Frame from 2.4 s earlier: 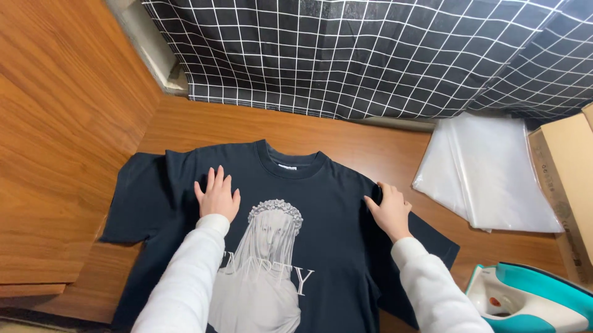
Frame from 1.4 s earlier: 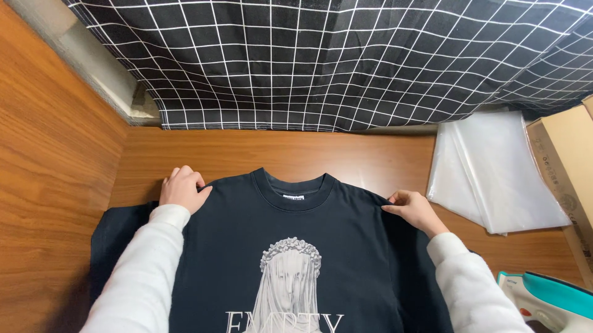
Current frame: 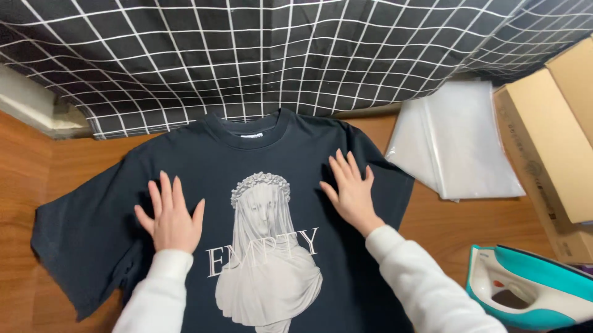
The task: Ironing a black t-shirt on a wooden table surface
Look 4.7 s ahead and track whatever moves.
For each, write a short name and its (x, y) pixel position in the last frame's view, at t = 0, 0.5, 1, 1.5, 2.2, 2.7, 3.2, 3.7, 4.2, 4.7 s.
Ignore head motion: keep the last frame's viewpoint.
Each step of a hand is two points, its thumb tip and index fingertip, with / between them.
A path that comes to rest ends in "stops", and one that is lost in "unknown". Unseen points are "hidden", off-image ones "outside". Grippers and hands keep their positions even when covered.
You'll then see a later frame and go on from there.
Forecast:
teal and white iron: (526, 289) (526, 289) (526, 289) (526, 289) (526, 289) (526, 289) (526, 289) (535, 285) outside (411, 303)
left hand: (201, 202)/(177, 181) (229, 234)/(205, 213) (242, 246)/(218, 223) (241, 245)/(219, 222) (243, 244)/(221, 221) (241, 244)/(219, 220) (310, 234)/(295, 208) (311, 235)/(296, 210) (309, 232)/(293, 207) (305, 211)/(294, 185)
right hand: (322, 181)/(331, 159) (376, 237)/(381, 216) (417, 208)/(428, 204) (400, 196)/(421, 210) (435, 176)/(437, 184) (520, 269)/(524, 257) outside (507, 298)/(508, 307) outside (447, 291)/(434, 313)

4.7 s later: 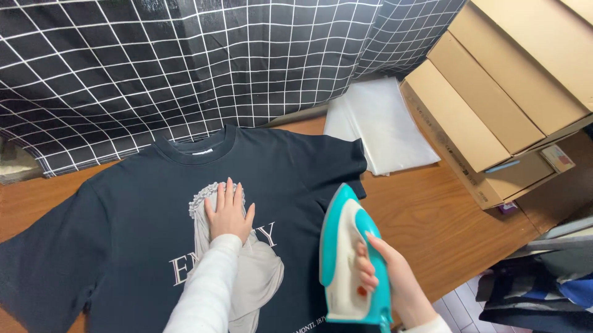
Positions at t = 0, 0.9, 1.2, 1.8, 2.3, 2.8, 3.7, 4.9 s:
teal and white iron: (352, 259) (298, 211) (335, 279) (323, 244) (340, 272) (355, 303) (358, 325) (342, 271)
left hand: (252, 205)/(239, 185) (250, 203)/(239, 184) (250, 204)/(238, 182) (250, 205)/(238, 183) (251, 204)/(239, 183) (251, 206)/(239, 186) (251, 205)/(238, 184) (231, 301)/(207, 280)
right hand: (368, 234)/(362, 254) (290, 178)/(296, 194) (334, 254)/(344, 275) (315, 212)/(327, 232) (332, 246)/(347, 268) (348, 278)/(357, 297) (352, 306)/(367, 325) (331, 235)/(341, 252)

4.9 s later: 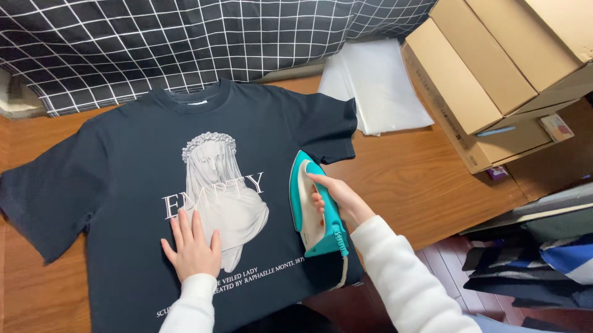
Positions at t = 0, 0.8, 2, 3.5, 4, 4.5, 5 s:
teal and white iron: (315, 205) (324, 220) (323, 260) (244, 171) (281, 251) (264, 218) (297, 250)
left hand: (216, 233)/(194, 212) (216, 232)/(198, 214) (203, 218)/(185, 197) (195, 195)/(180, 176) (196, 196)/(181, 177) (198, 209)/(181, 188) (197, 222)/(178, 201)
right hand: (309, 174)/(316, 190) (316, 185)/(322, 199) (321, 239)/(331, 260) (236, 141)/(243, 154) (277, 238)/(286, 253) (255, 189)/(263, 203) (290, 222)/(299, 244)

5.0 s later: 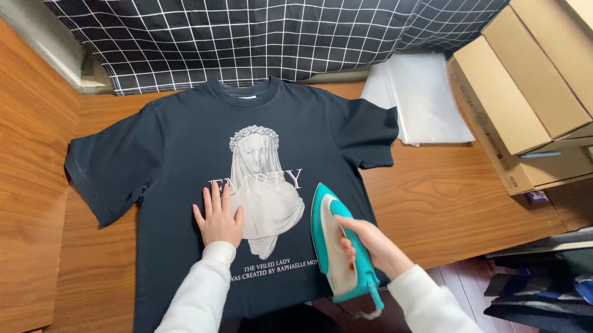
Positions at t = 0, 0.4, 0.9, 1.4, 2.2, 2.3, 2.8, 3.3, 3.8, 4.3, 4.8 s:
teal and white iron: (341, 244) (344, 234) (353, 217) (369, 259) (306, 249) (306, 250) (301, 250) (205, 269) (252, 256) (160, 291) (176, 263)
left hand: (241, 207)/(225, 185) (241, 210)/(226, 191) (261, 211)/(244, 191) (261, 211)/(242, 189) (280, 223)/(285, 244) (302, 229)/(292, 259) (317, 223)/(319, 238) (200, 240)/(200, 257) (267, 233)/(265, 249) (157, 264)/(158, 282) (176, 233)/(177, 253)
right hand: (336, 217)/(343, 239) (339, 205)/(344, 222) (353, 186)/(356, 202) (366, 231)/(373, 252) (330, 207)/(326, 222) (334, 202)/(337, 197) (319, 206)/(321, 185) (316, 205)/(319, 185) (281, 197)/(287, 176) (277, 197)/(285, 176) (234, 193)/(241, 170)

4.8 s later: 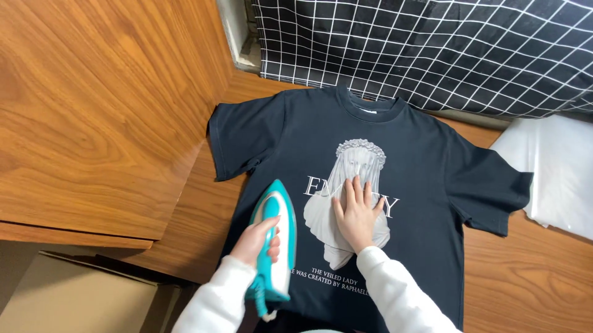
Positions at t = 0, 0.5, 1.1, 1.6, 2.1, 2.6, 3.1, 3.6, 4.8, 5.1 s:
teal and white iron: (272, 240) (262, 227) (233, 264) (253, 228) (254, 271) (332, 277) (363, 289) (386, 290) (459, 309) (463, 265)
left hand: (281, 215)/(276, 232) (275, 202)/(269, 218) (242, 247)/(234, 268) (263, 202)/(256, 219) (267, 253)/(261, 271) (358, 264)/(349, 282) (349, 248)/(351, 268) (337, 240)/(329, 212) (380, 237)/(375, 211) (380, 238)/(376, 211)
right hand: (334, 199)/(347, 181) (333, 199)/(346, 181) (333, 199)/(346, 180) (333, 198)/(345, 181) (335, 200)/(346, 181) (379, 240)/(373, 258) (377, 273)/(382, 300) (389, 270)/(394, 292) (460, 287)/(459, 298) (470, 241)/(467, 250)

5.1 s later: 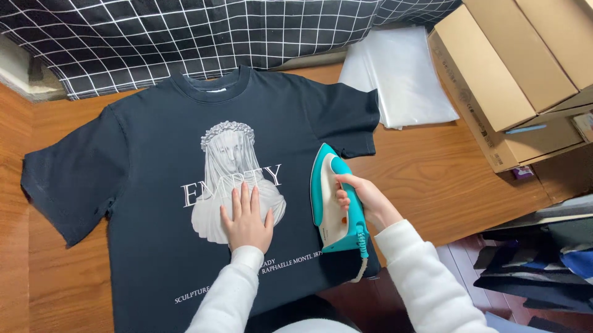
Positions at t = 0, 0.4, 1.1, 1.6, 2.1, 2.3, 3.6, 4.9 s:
teal and white iron: (336, 200) (366, 249) (365, 253) (299, 250) (276, 254) (278, 255) (170, 295) (118, 313)
left hand: (271, 210)/(256, 188) (269, 211)/(254, 186) (271, 211)/(256, 189) (255, 208)/(245, 193) (284, 237)/(274, 262) (286, 224)/(296, 235) (175, 264)/(177, 279) (123, 282)/(121, 311)
right hand: (333, 176)/(336, 185) (362, 235)/(373, 249) (361, 236)/(365, 248) (287, 233)/(293, 245) (307, 195)/(313, 182) (292, 200)/(298, 176) (283, 202)/(289, 179) (226, 207)/(233, 179)

